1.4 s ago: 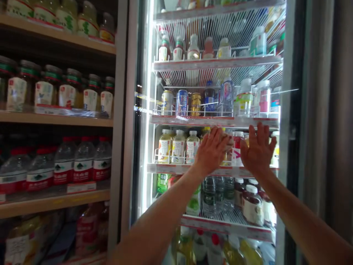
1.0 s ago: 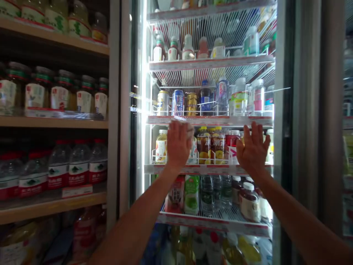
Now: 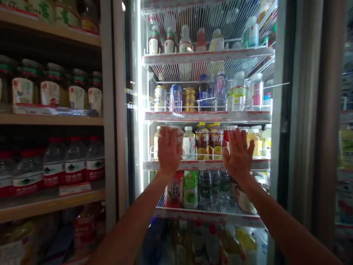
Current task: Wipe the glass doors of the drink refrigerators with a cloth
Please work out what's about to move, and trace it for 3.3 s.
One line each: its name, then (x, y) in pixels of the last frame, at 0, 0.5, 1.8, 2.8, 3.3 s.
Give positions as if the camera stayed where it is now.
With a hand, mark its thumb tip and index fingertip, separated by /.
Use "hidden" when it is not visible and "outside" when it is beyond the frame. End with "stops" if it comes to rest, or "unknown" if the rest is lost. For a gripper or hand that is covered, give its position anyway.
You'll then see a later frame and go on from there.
beige cleaning cloth: (173, 135) (175, 141) (182, 162) (164, 183) (155, 173)
left hand: (179, 144)/(175, 130) (180, 150)/(178, 136) (182, 171)/(183, 159) (167, 193)/(168, 183) (162, 181)/(159, 168)
right hand: (223, 147)/(229, 131) (224, 147)/(230, 131) (210, 166)/(209, 151) (209, 174)/(212, 160) (198, 187)/(196, 173)

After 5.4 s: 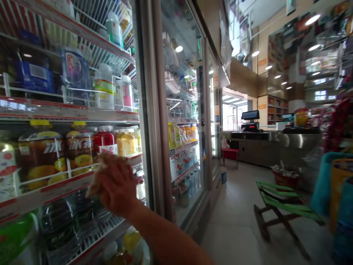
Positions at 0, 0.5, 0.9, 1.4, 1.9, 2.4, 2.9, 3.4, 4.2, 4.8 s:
beige cleaning cloth: (105, 171) (124, 143) (135, 191) (123, 202) (78, 218) (17, 232) outside outside (121, 160) (133, 89)
right hand: (93, 193)/(91, 177) (119, 156)/(119, 142) (131, 208)/(129, 193) (121, 220)/(111, 209) (76, 250)/(56, 239) outside outside unknown

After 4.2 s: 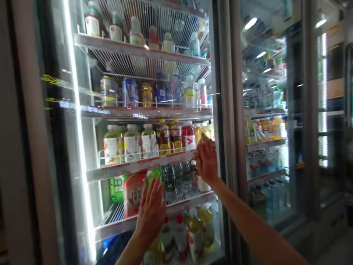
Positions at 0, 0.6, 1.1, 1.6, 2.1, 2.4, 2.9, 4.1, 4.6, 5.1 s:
beige cleaning cloth: (204, 144) (214, 85) (235, 55) (258, 38) (264, 35) (264, 38) (264, 20) (291, 28) (289, 39) (270, 42)
left hand: (161, 201)/(163, 185) (207, 89)/(209, 67) unknown
right hand: (199, 160)/(200, 147) (210, 99)/(210, 83) (242, 54)/(238, 50) (259, 38)/(258, 32) (269, 37)/(265, 29) (273, 34)/(268, 35) (262, 32)/(256, 29) (275, 36)/(277, 29) (282, 50)/(286, 41) (270, 55)/(273, 41)

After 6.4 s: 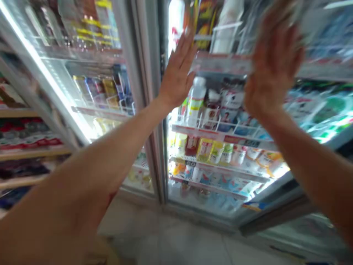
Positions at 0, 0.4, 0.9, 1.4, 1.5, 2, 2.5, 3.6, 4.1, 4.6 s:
beige cleaning cloth: (279, 22) (327, 24) (335, 0) outside outside outside outside outside outside outside
left hand: (171, 128)/(168, 117) (202, 71)/(193, 42) (323, 49)/(352, 7) outside outside (252, 1)/outside (270, 2)/outside outside outside outside
right hand: (252, 85)/(244, 86) (307, 65)/(347, 18) (348, 43)/outside outside outside outside outside outside outside (334, 16)/outside

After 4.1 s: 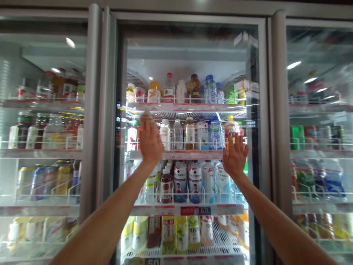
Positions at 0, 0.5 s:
beige cleaning cloth: (147, 121) (155, 121)
right hand: (224, 149)/(230, 135) (195, 146)/(194, 131)

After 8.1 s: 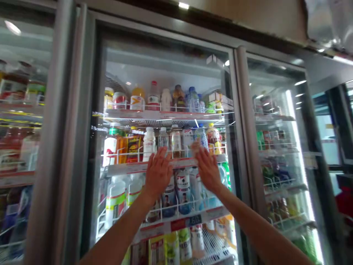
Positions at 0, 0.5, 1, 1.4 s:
beige cleaning cloth: (196, 148) (237, 138) (195, 140) (175, 138)
left hand: (171, 167)/(174, 155) (171, 167)/(174, 152) (196, 155)/(196, 144) (182, 153)/(178, 140)
right hand: (203, 160)/(201, 148) (218, 156)/(225, 143) (218, 160)/(220, 148) (215, 161)/(220, 148)

